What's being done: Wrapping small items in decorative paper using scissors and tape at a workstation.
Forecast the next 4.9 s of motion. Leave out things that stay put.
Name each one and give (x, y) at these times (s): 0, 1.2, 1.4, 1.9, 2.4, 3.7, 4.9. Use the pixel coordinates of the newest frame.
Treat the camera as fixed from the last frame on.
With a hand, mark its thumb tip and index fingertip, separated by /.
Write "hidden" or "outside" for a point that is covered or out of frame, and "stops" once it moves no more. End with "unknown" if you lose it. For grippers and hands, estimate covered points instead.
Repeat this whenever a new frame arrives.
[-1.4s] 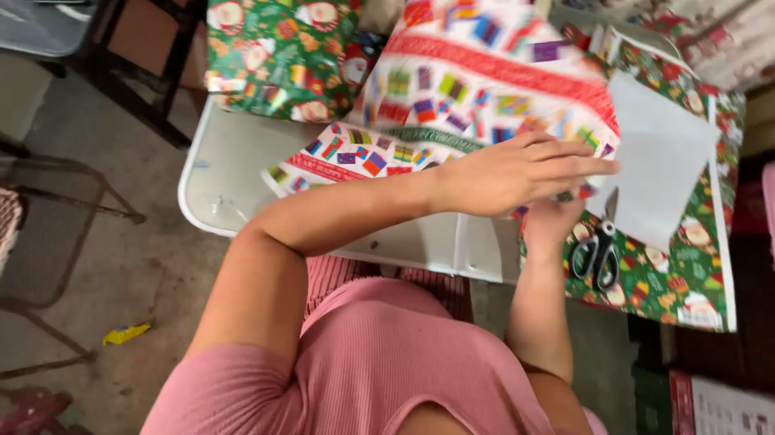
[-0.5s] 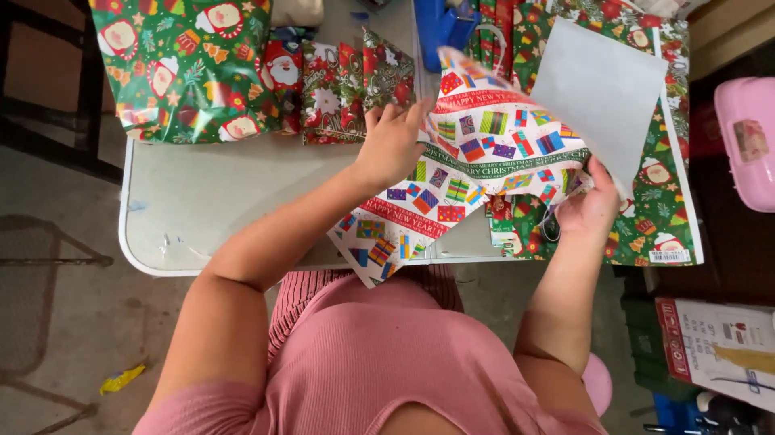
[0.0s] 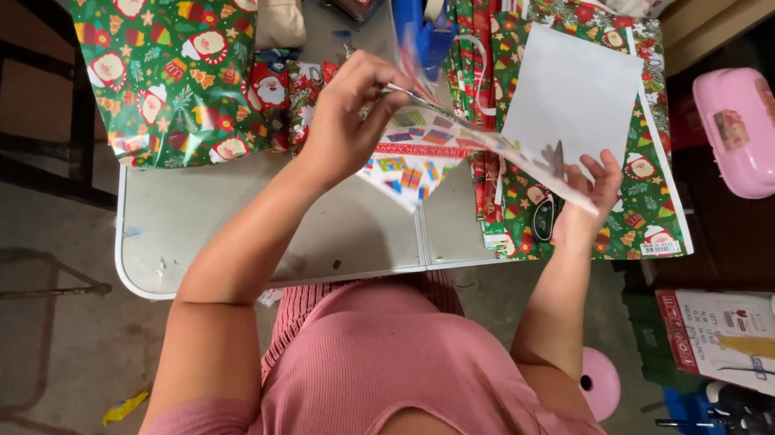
white gift-print wrapping paper sheet: (442, 127) (470, 130) (485, 120) (421, 190) (481, 189) (494, 194) (490, 198)
black-and-white handled scissors: (551, 197) (558, 191) (556, 195) (620, 207) (582, 156) (495, 281) (490, 258)
left hand: (404, 93)/(406, 88) (430, 147)/(450, 117) (457, 143)/(504, 120) (414, 155)/(471, 134) (504, 272)/(507, 257) (436, 169)/(466, 145) (434, 170)/(465, 148)
right hand: (574, 169)/(603, 155) (547, 223)/(568, 206) (556, 222)/(566, 208) (604, 240)/(600, 209) (549, 192)/(560, 159) (510, 319)/(498, 310) (508, 298)/(494, 289)

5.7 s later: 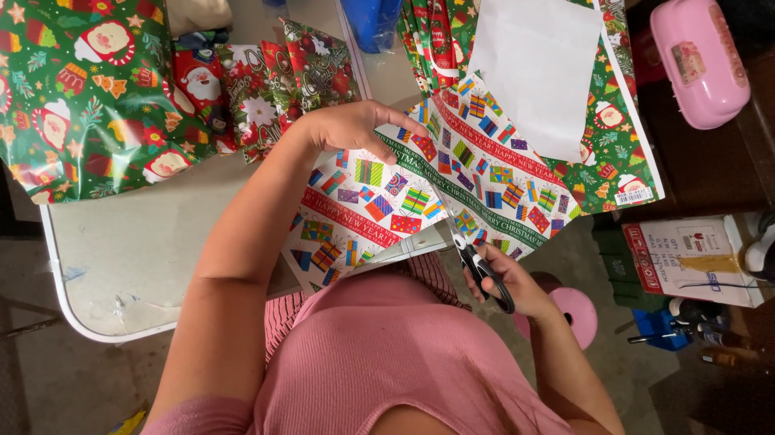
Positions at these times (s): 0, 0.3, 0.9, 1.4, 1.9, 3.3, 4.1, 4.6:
black-and-white handled scissors: (467, 251) (467, 251) (464, 250) (460, 245) (455, 242) stops
left hand: (396, 158)/(425, 127) (395, 158)/(425, 128) (395, 159)/(424, 129) (395, 164)/(428, 130) (391, 173)/(432, 134) (397, 187)/(437, 150) (387, 167)/(417, 136) (390, 172)/(423, 140)
right hand: (484, 285)/(473, 272) (481, 284)/(472, 272) (474, 281)/(469, 274) (480, 276)/(465, 265) (471, 279)/(460, 262) (453, 261)/(450, 248) (445, 257)/(437, 241) (443, 250)/(434, 236)

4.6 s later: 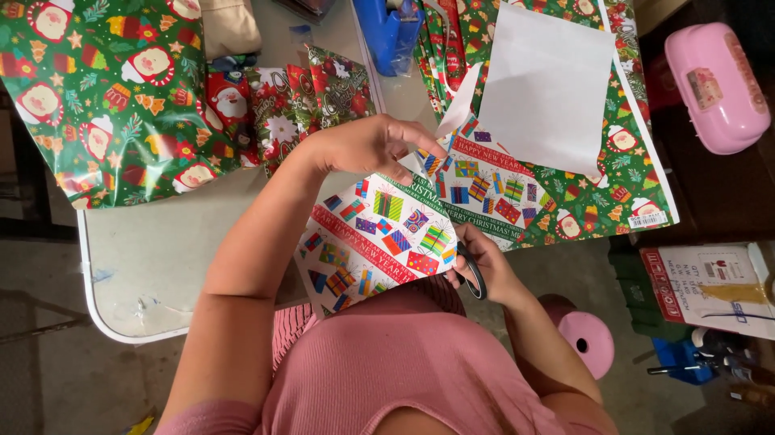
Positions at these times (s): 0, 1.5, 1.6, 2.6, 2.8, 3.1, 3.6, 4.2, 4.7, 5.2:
white gift-print wrapping paper sheet: (478, 185) (461, 156) stops
black-and-white handled scissors: (463, 254) (481, 215) (479, 215) (493, 221) (498, 222) (494, 221) (505, 218) (543, 169) (546, 158) (553, 169)
small gift-print wrapping paper rectangle: (375, 242) (317, 221) stops
left hand: (405, 186)/(438, 155) (438, 187)/(445, 179) (439, 184)/(444, 183) (447, 202)/(446, 198) (451, 202)/(459, 195) (448, 203)/(444, 201) (419, 138)/(422, 135) outside/(11, 152) (97, 338)/(96, 352) (155, 367)/(138, 357)
right hand: (455, 263)/(447, 250) (500, 241)/(516, 216) (500, 243)/(516, 216) (510, 255)/(524, 221) (511, 257)/(527, 223) (508, 254)/(525, 222) (514, 253)/(533, 224) (531, 201)/(562, 184) (514, 172)/(526, 164) (373, 186)/(378, 175)

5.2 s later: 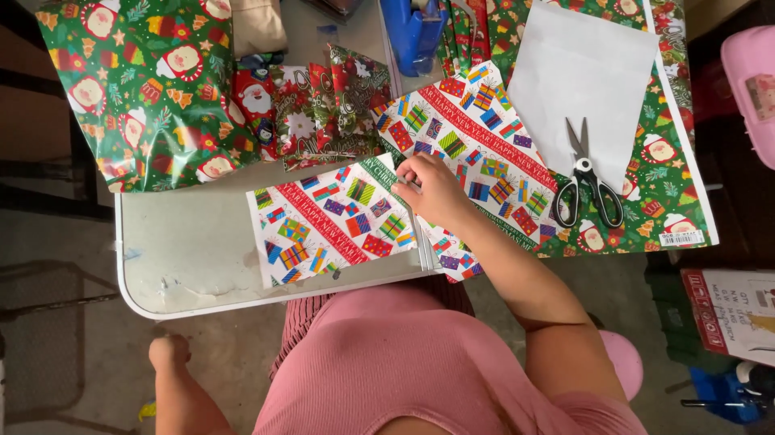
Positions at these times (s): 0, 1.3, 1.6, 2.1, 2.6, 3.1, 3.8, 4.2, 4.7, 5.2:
white gift-print wrapping paper sheet: (470, 167) (448, 173) (455, 173) (454, 171) (451, 184) (499, 128) (421, 226) (431, 215) (410, 226) (423, 230)
small gift-print wrapping paper rectangle: (333, 221) (283, 237) stops
left hand: (182, 345)/(168, 335) (90, 306)/(87, 284) (108, 309)/(100, 295) (136, 313)/(94, 302) (35, 258)/(38, 242) (412, 158)/(400, 108) (381, 252)/(393, 248) (379, 248)/(363, 248) (377, 233)/(367, 172) (465, 178)/(472, 161)
right hand: (394, 188)/(399, 176) (486, 158)/(497, 145) (503, 154)/(512, 145) (507, 154)/(517, 145) (505, 150)/(528, 124) (629, 140)/(640, 130) (501, 251)/(496, 245) (511, 234)/(514, 243) (492, 228)/(501, 208) (490, 229)/(500, 208)

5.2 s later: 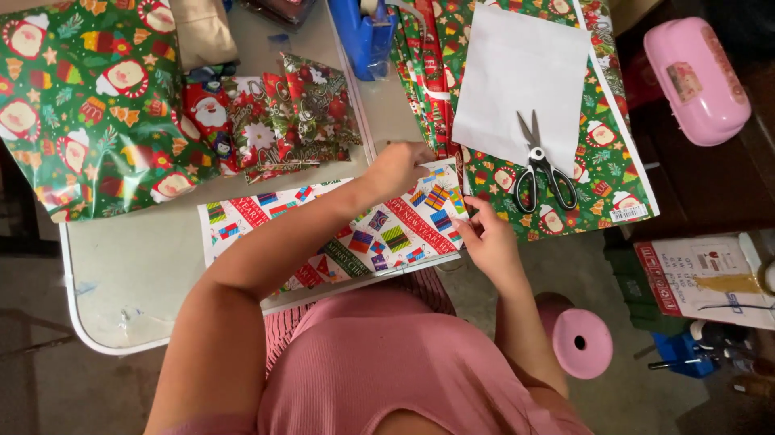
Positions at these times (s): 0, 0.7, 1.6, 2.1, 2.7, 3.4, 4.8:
white gift-print wrapping paper sheet: (390, 227) (365, 241) (364, 242) stops
left hand: (428, 175)/(433, 159) (398, 183)/(405, 170) (407, 193)/(409, 182) (405, 192)/(405, 189) (404, 188)/(406, 183) (402, 182)/(404, 175) (401, 190)/(406, 184)
right hand: (456, 222)/(464, 201) (412, 191)/(414, 199) (412, 190)/(414, 201) (411, 194)/(410, 203) (414, 190)/(416, 188) (414, 185)/(416, 182) (409, 185)/(411, 178)

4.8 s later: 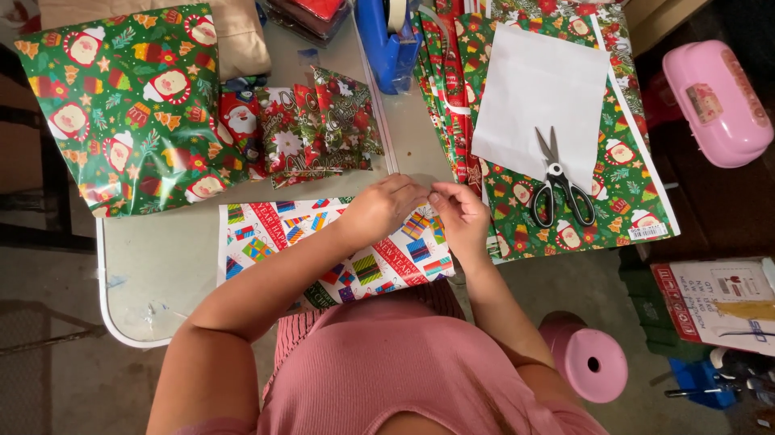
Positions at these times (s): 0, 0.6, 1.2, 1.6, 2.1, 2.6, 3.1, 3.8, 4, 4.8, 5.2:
white gift-print wrapping paper sheet: (379, 250) (408, 225) (382, 219) (381, 221) (383, 219) (386, 218) (389, 220) (465, 128) (473, 164) (480, 141) (435, 146)
left hand: (423, 200)/(428, 194) (399, 190)/(407, 180) (368, 187)/(382, 182) (387, 208)/(379, 192) (385, 272)/(375, 196) (339, 292)/(324, 209) (340, 289)/(323, 206) (356, 235)/(316, 133) (420, 210)/(367, 151) (443, 188)/(433, 158) (383, 159)/(376, 111)
right hand: (431, 195)/(433, 188) (475, 175)/(473, 171) (398, 206)/(391, 206) (388, 236)/(393, 212) (399, 269)/(403, 218) (456, 246)/(471, 221) (435, 188)/(443, 156) (545, 151)/(549, 147) (543, 176)/(547, 171) (550, 188)/(551, 182) (558, 204)/(578, 191)

